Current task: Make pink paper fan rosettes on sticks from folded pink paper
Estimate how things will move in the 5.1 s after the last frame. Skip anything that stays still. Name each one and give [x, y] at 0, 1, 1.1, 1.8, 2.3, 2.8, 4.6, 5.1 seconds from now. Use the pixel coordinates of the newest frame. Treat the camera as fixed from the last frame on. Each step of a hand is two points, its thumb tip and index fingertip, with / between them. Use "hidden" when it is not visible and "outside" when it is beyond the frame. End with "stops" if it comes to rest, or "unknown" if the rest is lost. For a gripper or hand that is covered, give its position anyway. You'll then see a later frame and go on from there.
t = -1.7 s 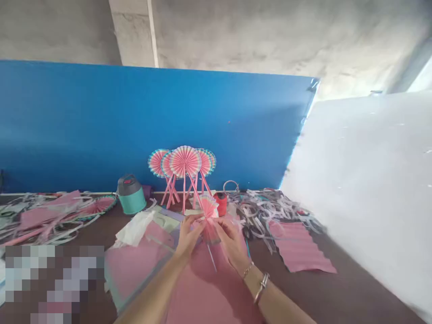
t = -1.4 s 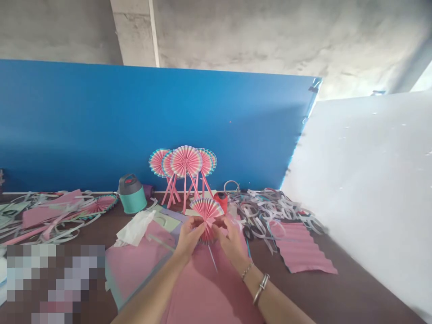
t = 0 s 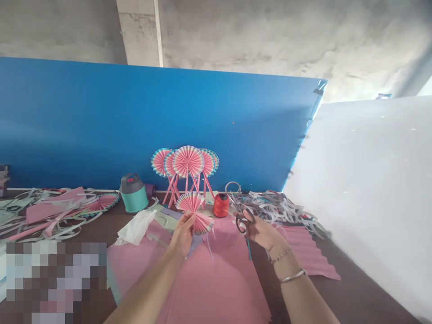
black-handled scissors: [242, 216] [216, 236] [216, 236] [218, 234] [216, 236] [211, 239] [225, 229] [244, 219]
curled white paper strip: hidden [208, 264] [208, 264] [210, 262] [205, 261] [200, 262] [218, 286] [218, 286]
left hand: [196, 216]/[192, 216] [193, 215]/[189, 213] [193, 215]/[189, 213] [193, 215]/[189, 213] [194, 215]/[189, 214] [195, 215]/[191, 214] [195, 215]/[193, 215] [199, 217]/[201, 221]
right hand: [241, 213]/[238, 218] [221, 230]/[209, 236] [221, 229]/[210, 237] [223, 228]/[213, 236] [220, 229]/[208, 234] [214, 233]/[203, 236] [222, 222]/[219, 226] [242, 225]/[245, 225]

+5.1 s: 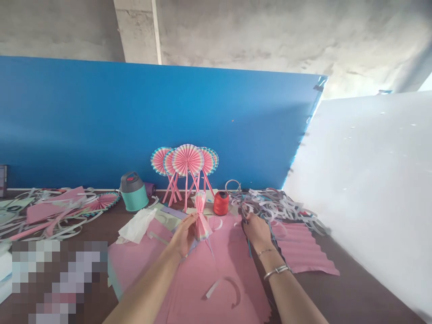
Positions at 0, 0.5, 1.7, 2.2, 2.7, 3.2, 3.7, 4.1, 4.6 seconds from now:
pink pleated paper rosette: [201, 215] [202, 220] [212, 232] [214, 228] [214, 228] [214, 230] [212, 232] stops
black-handled scissors: [244, 217] [242, 223] [247, 230] stops
left hand: [199, 215]/[201, 218] [202, 218]/[205, 222] [210, 231]/[215, 236] [214, 231]/[212, 236] [212, 232]/[214, 239] [214, 225]/[220, 236] [211, 229]/[218, 238] [211, 232]/[218, 237] [211, 235]/[215, 239]
right hand: [242, 223]/[245, 222] [241, 224]/[241, 224] [216, 226]/[216, 235] [214, 225]/[215, 231] [214, 226]/[214, 232] [218, 224]/[218, 232] [215, 225]/[215, 234] stops

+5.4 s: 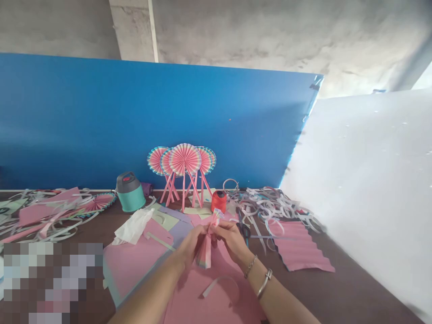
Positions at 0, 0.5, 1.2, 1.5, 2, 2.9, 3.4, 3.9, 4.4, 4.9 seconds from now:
pink pleated paper rosette: [209, 236] [208, 233] [209, 228] [199, 218] [198, 218] [202, 226] [201, 224] [198, 220] [197, 218] [197, 217]
left hand: [207, 233]/[213, 240] [210, 235]/[214, 242] [211, 226]/[215, 233] [200, 217]/[204, 217] [200, 215]/[201, 220] [204, 218]/[194, 230] [202, 218]/[193, 229] [198, 215]/[195, 225] [196, 214]/[195, 223] [195, 213]/[195, 222]
right hand: [212, 226]/[212, 236] [210, 227]/[212, 237] [214, 228]/[213, 229] [218, 225]/[216, 219] [216, 226]/[211, 226] [225, 222]/[217, 214] [221, 226]/[217, 222] [214, 227]/[213, 231] [214, 229]/[210, 229] [213, 231]/[207, 231]

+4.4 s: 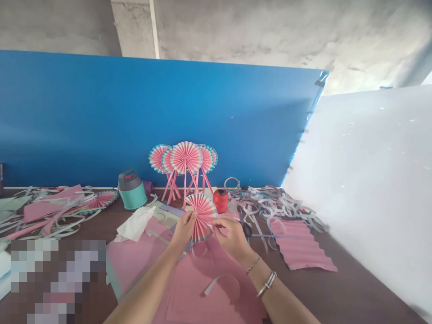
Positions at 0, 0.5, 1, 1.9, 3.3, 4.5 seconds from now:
pink pleated paper rosette: [198, 216] [198, 215] [198, 214] [198, 217] [203, 225] [199, 216]
left hand: [197, 212]/[197, 222] [196, 211]/[197, 220] [195, 210]/[197, 218] [198, 211]/[199, 221] [204, 222]/[200, 232] [200, 215]/[201, 218]
right hand: [215, 227]/[211, 227] [214, 229]/[208, 229] [213, 231]/[209, 226] [217, 228]/[212, 226] [222, 221]/[218, 223] [217, 227]/[211, 226]

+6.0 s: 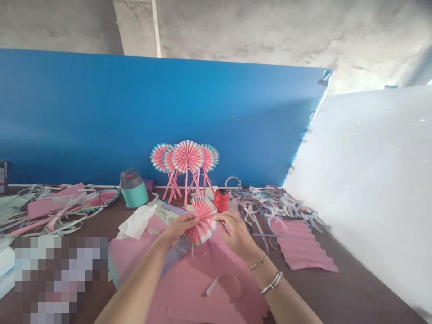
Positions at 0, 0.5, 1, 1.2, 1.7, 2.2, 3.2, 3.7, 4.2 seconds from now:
pink pleated paper rosette: [200, 221] [199, 221] [199, 215] [202, 216] [206, 220] [207, 224] [207, 224] [208, 225] [201, 217]
left hand: [200, 220]/[202, 225] [199, 219]/[199, 223] [199, 213]/[201, 215] [203, 215]/[204, 219] [207, 220]/[206, 224] [210, 223]/[210, 228] [209, 222]/[210, 226] [212, 226]/[212, 231] [202, 216]/[202, 219]
right hand: [223, 223]/[215, 222] [222, 223]/[215, 225] [223, 217]/[219, 212] [221, 215]/[217, 213] [226, 212]/[224, 206] [218, 224]/[213, 225] [216, 224]/[212, 225] [217, 226]/[212, 229] [222, 222]/[215, 215]

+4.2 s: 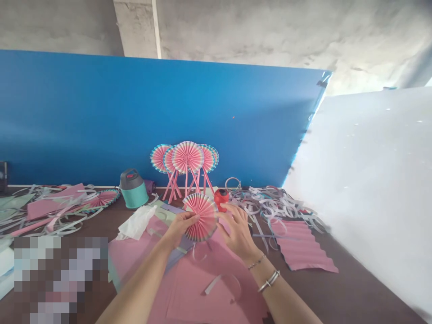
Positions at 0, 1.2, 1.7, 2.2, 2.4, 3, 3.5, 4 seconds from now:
pink pleated paper rosette: [200, 217] [203, 220] [207, 222] [209, 226] [209, 227] [210, 220] [207, 223] [208, 226]
left hand: [201, 216]/[202, 219] [204, 219]/[204, 223] [208, 223]/[210, 222] [212, 226]/[213, 224] [212, 227]/[214, 226] [206, 220]/[208, 219] [205, 221]/[205, 221] [207, 223]/[208, 227]
right hand: [221, 222]/[215, 215] [218, 218]/[217, 221] [226, 212]/[222, 210] [231, 209]/[224, 208] [225, 212]/[224, 215] [229, 210]/[229, 213] [224, 224]/[218, 218] [218, 227]/[213, 228]

